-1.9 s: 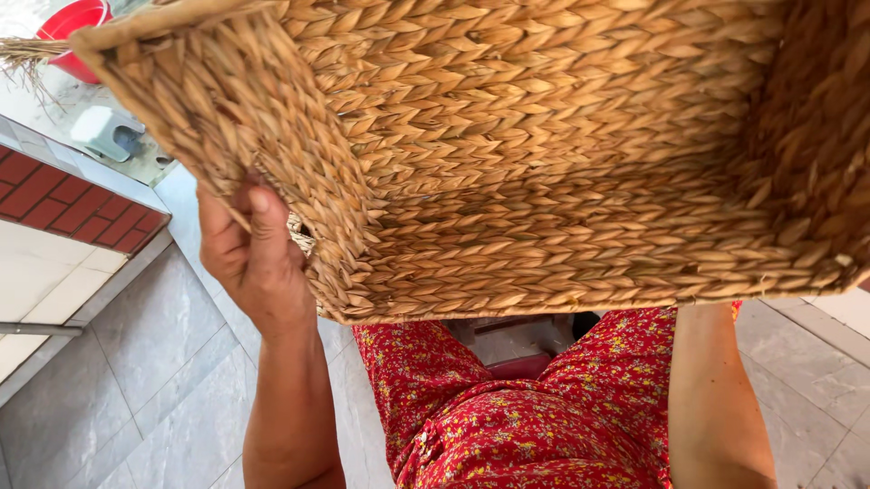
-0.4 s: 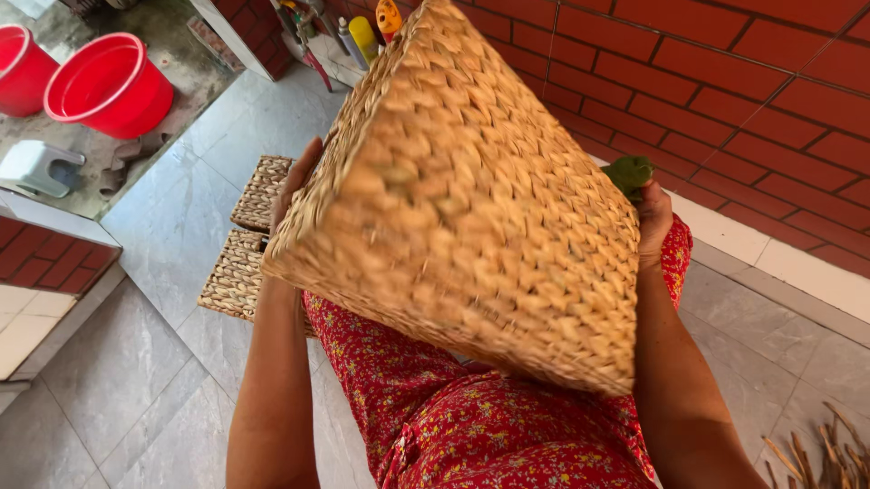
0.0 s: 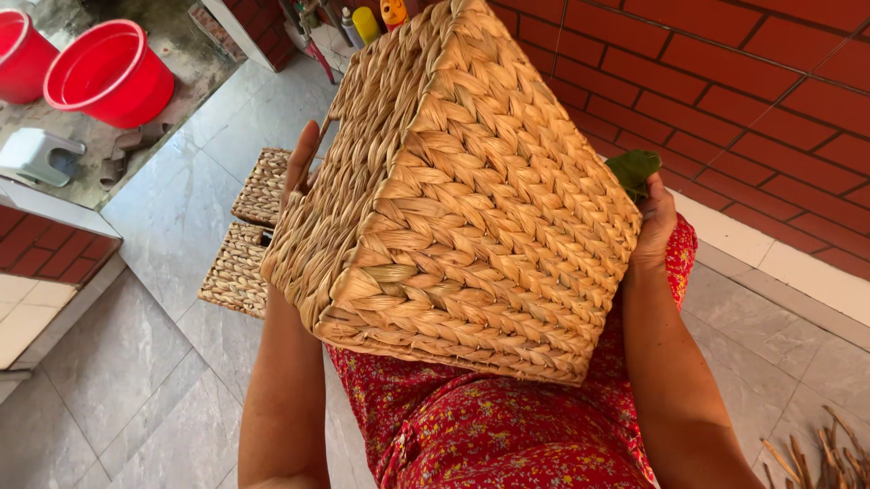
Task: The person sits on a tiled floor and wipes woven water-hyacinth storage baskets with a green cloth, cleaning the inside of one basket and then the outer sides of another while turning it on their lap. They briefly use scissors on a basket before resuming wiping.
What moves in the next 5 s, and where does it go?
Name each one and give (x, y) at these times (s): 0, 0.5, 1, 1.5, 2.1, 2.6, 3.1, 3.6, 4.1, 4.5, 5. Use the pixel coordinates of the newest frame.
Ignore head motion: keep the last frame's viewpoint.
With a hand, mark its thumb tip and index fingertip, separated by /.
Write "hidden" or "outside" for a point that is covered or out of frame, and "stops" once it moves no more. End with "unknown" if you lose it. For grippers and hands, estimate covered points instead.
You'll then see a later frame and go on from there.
woven water-hyacinth basket: (449, 204) (440, 192) (476, 328) (428, 242) (412, 251) (408, 241) (406, 226) (405, 209) (415, 196) (414, 190) (419, 189)
green cloth: (632, 173) (609, 185) (589, 197) (580, 189) (563, 192) (554, 183) (549, 182) (548, 171) hidden hidden hidden
left hand: (317, 191)/(309, 133) (299, 154)/(287, 87) (313, 289)/(386, 239) (317, 195)/(307, 152) (283, 226)/(258, 186) (436, 321)/(334, 234) (424, 264)/(324, 174) (402, 191)/(322, 105) (350, 238)/(264, 175) (353, 237)/(280, 182) (338, 218)/(275, 160)
right hand: (659, 174)/(636, 155) (603, 168)/(587, 162) (589, 172)/(581, 173) (577, 171)/(570, 172) (562, 184)/(553, 181) (557, 180)/(555, 181) (553, 175)/(549, 176) (569, 165)/(547, 167) (569, 159)/(546, 168) (571, 158)/(551, 161) (574, 156)/(559, 162)

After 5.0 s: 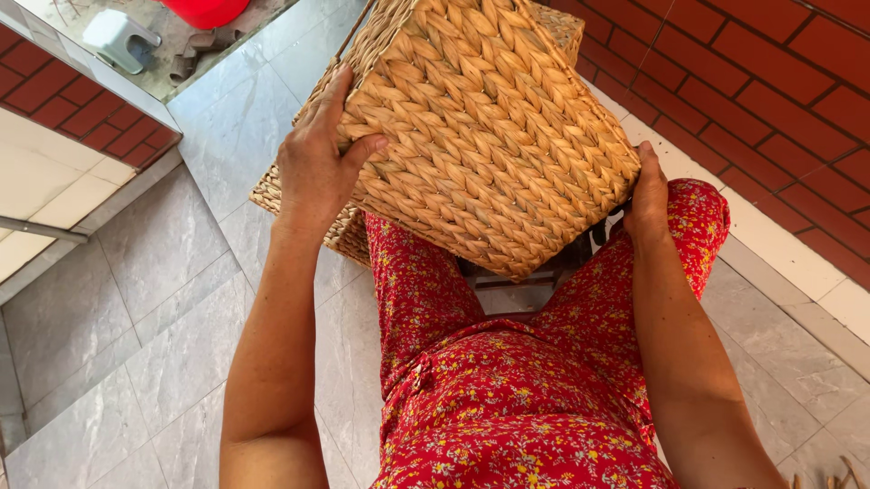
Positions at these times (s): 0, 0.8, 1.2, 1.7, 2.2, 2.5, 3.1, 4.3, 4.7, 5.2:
woven water-hyacinth basket: (476, 133) (482, 127) (484, 121) (482, 125) (479, 126) (484, 124) (514, 116) (518, 118) (505, 113) (490, 119)
left hand: (389, 143)/(341, 67) (394, 108)/(355, 40) (401, 113)/(357, 27) (477, 33)/outside (453, 45)/outside (383, 24)/outside (443, 111)/(382, 37) (480, 82)/outside (507, 68)/outside (545, 54)/outside
right hand: (648, 133)/(628, 139) (650, 130)/(625, 140) (648, 132)/(625, 137) (648, 136)/(631, 147) (648, 134)/(630, 139) (656, 136)/(630, 140) (668, 151)/(643, 152) (647, 179)/(640, 196) (643, 175)/(636, 193) (635, 174)/(633, 181)

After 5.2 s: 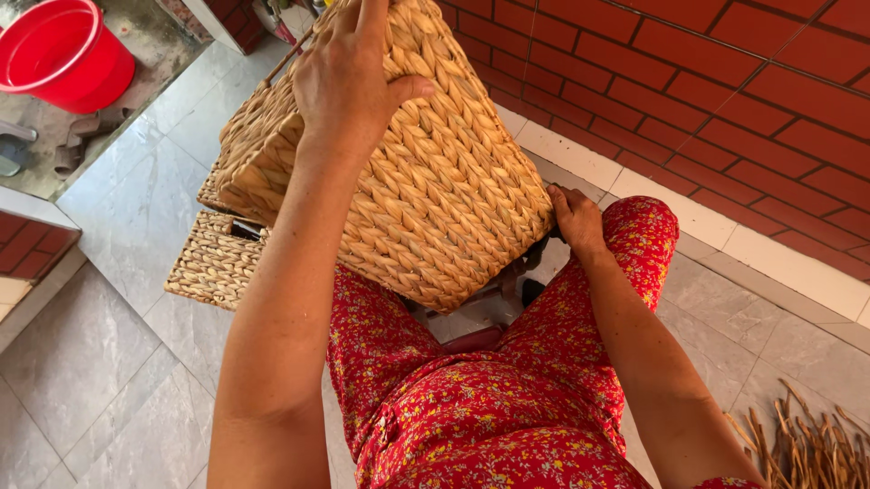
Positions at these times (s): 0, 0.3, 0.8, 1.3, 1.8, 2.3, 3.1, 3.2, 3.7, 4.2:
woven water-hyacinth basket: (401, 156) (401, 157) (397, 156) (397, 157) (403, 157) (417, 158) (432, 153) stops
green cloth: (540, 247) (540, 248) (539, 248) (541, 248) (542, 246) (562, 230) stops
left hand: (434, 91)/outside (434, 92)/outside (435, 96)/outside (443, 82)/outside (398, 138)/(348, 15) (381, 158)/(332, 29) (364, 178)/(315, 58) (361, 179)/(316, 61) (371, 172)/(334, 62) (360, 178)/(320, 67)
right hand: (546, 178)/(547, 183) (548, 179)/(547, 186) (546, 179)/(546, 185) (547, 179)/(547, 187) (549, 175)/(550, 180) (557, 170)/(559, 181) (567, 168)/(565, 180) (565, 166)/(564, 180) (569, 167)/(566, 183) (564, 168)/(564, 176)

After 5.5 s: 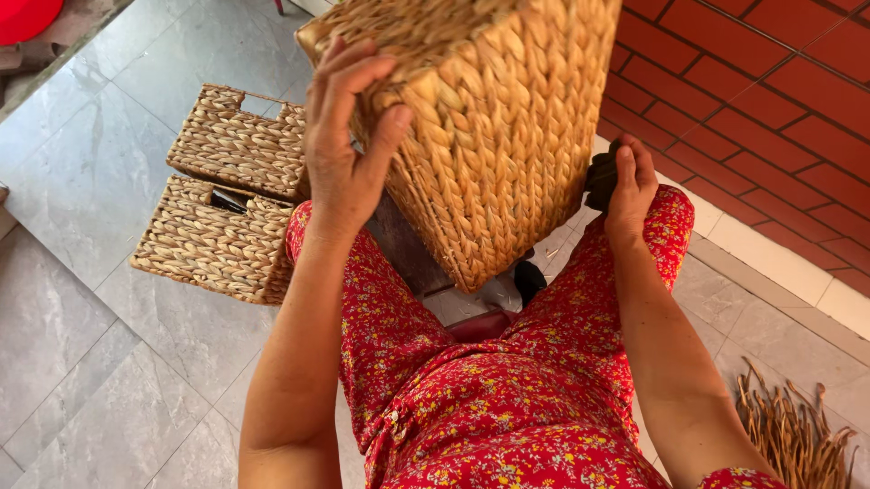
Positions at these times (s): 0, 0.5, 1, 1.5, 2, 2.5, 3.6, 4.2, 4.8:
woven water-hyacinth basket: (476, 122) (511, 125) (510, 137) (478, 115) (435, 31) (602, 57) (661, 265) (651, 321) (683, 310)
green cloth: (602, 179) (603, 199) (604, 203) (617, 204) (806, 254) (642, 340) (680, 435) (707, 438) (673, 434)
left hand: (404, 106)/(385, 63) (380, 147)/(379, 148) (383, 167)/(394, 191) (376, 154)/(397, 151) (292, 100)/(321, 94) (562, 154)/(554, 147) (612, 317)/(636, 298) (524, 287)/(535, 276) (446, 287)/(450, 281)
right hand: (626, 134)/(621, 123) (616, 146)/(604, 157) (623, 165)/(614, 165) (673, 187)/(652, 174) outside/(830, 230) (615, 338)/(667, 300) (721, 410)/(711, 394) (748, 401)/(734, 405) (710, 407)/(691, 411)

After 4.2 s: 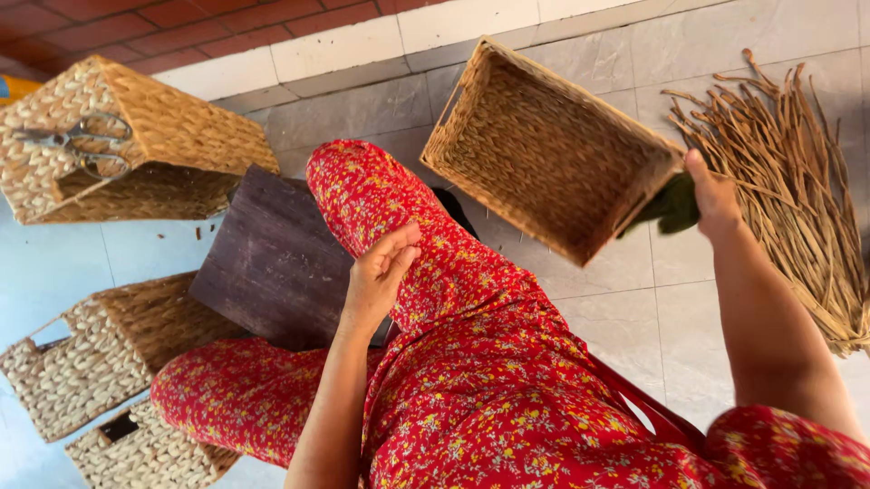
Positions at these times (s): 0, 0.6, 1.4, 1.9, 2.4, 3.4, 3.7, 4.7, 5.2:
woven water-hyacinth basket: (551, 152) (560, 125) stops
green cloth: (669, 205) (635, 234) (307, 317) (363, 243) (362, 253) (355, 287) (346, 269) (379, 189) (157, 366)
woven water-hyacinth basket: (147, 448) (147, 448) (147, 448) (147, 448) (147, 448) outside outside hidden hidden
left hand: (410, 250)/(413, 227) (368, 289)/(371, 276) (301, 293)/(279, 268) (266, 317)/(233, 305) (180, 376)/(154, 403) outside outside unknown
right hand: (678, 147)/(673, 155) (646, 187)/(637, 200) (314, 329)/(289, 311) (347, 235)/(342, 222) (337, 243)/(334, 232) (343, 284)/(336, 265) (334, 263)/(326, 242) (363, 200)/(371, 151) (201, 466)/(129, 465)

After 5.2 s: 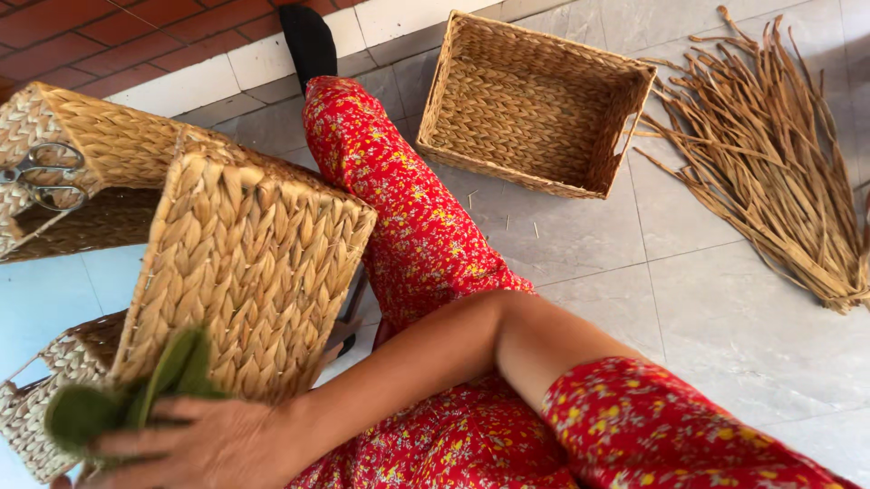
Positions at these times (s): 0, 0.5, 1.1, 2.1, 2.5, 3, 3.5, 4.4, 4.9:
green cloth: (136, 401) (222, 259) (199, 434) (254, 410) (345, 208) (281, 367) (325, 176) (255, 241) (322, 214)
woven water-hyacinth basket: hidden (224, 337) (230, 289) (186, 346) (186, 382) (187, 363) (170, 390) (209, 334) (143, 342)
right hand: outside (270, 321)/(205, 314) (252, 456)/(197, 482) (308, 424)/(261, 458) (392, 242)/(334, 249) (326, 404)/(284, 427) (371, 212)/(313, 219) (283, 299)/(215, 307) (345, 235)/(325, 196)

